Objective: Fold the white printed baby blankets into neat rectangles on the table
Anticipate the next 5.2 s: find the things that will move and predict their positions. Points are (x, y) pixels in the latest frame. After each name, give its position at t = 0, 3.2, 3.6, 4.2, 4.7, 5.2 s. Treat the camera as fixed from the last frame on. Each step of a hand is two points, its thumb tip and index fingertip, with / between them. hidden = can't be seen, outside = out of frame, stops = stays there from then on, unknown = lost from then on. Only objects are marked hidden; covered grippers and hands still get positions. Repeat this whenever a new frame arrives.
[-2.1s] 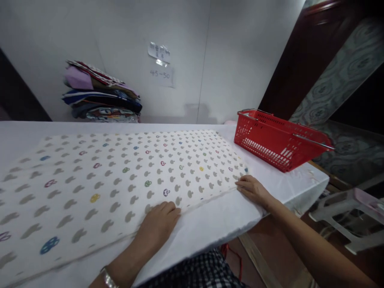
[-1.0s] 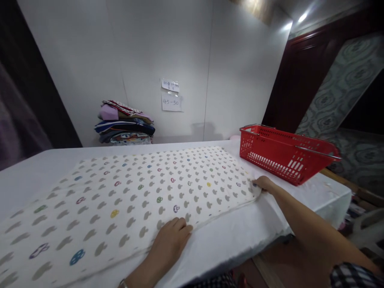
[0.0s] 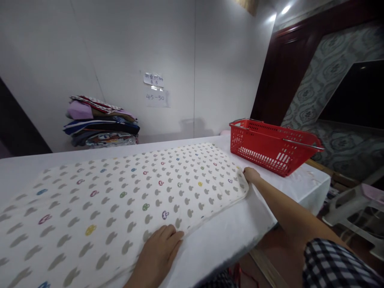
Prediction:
white mushroom-print baby blanket: (129, 196) (147, 187) (147, 188) (138, 185) (138, 188) (139, 190)
right hand: (240, 173)/(243, 174) (220, 149)/(223, 149) (220, 148)/(222, 149) unknown

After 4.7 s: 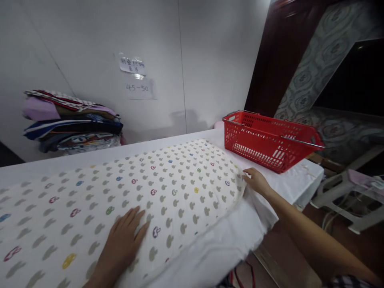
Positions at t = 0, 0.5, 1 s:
right hand: (243, 177)/(242, 172) (245, 180)/(248, 176) (242, 177)/(242, 181)

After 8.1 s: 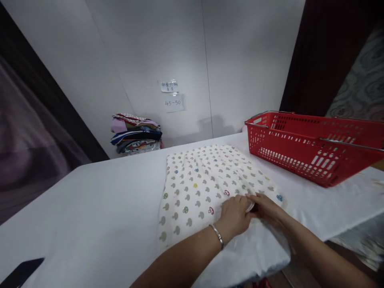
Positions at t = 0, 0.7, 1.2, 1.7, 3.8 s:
white mushroom-print baby blanket: (210, 184) (215, 182) (214, 187) (212, 186) (167, 208)
left hand: (250, 215)/(248, 202) (192, 225)/(199, 218) (174, 242)/(183, 233) (177, 245)/(181, 238) (121, 233)/(123, 224)
right hand: (245, 196)/(245, 199) (275, 169)/(270, 166) (282, 194)/(283, 194) (285, 202)/(287, 200) outside

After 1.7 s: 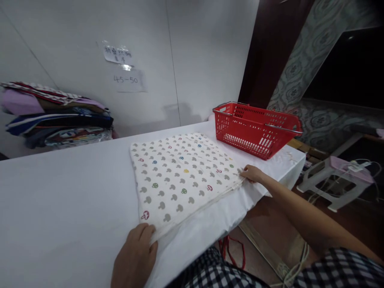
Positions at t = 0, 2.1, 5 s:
white mushroom-print baby blanket: (183, 173) (132, 205) (142, 200)
left hand: (150, 239)/(154, 230) (57, 255)/(60, 244) outside/(159, 281)
right hand: (242, 175)/(243, 174) outside/(151, 281) unknown

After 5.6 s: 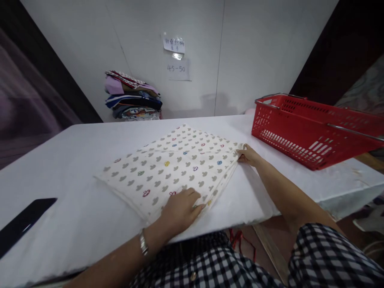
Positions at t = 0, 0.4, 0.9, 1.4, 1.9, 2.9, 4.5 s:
white mushroom-print baby blanket: (174, 168) (176, 169) (177, 168) (179, 169) (180, 170) (181, 170) (162, 111)
left hand: (202, 205)/(198, 204) (207, 197)/(204, 194) (200, 197)/(205, 188) (203, 206)/(217, 192) (206, 211)/(219, 197) (192, 234)/(205, 212) (54, 52)/(57, 58)
right hand: (235, 151)/(240, 144) (231, 157)/(236, 144) (234, 155)/(232, 148) (236, 157)/(237, 149) (239, 156)/(239, 146) (238, 151)/(240, 147) (229, 62)/(225, 61)

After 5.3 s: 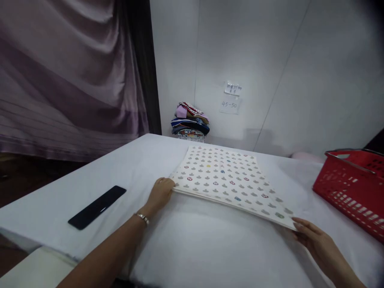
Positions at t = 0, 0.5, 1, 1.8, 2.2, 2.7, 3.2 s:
white mushroom-print baby blanket: (225, 178) (223, 193) (220, 193) (217, 191) (217, 192) (218, 192) (220, 188)
left hand: (170, 190)/(176, 189) (152, 213)/(160, 213) (171, 196)/(174, 189) (180, 194)/(179, 183) (179, 196)/(178, 185) (186, 183)/(184, 175) (192, 175)/(189, 169)

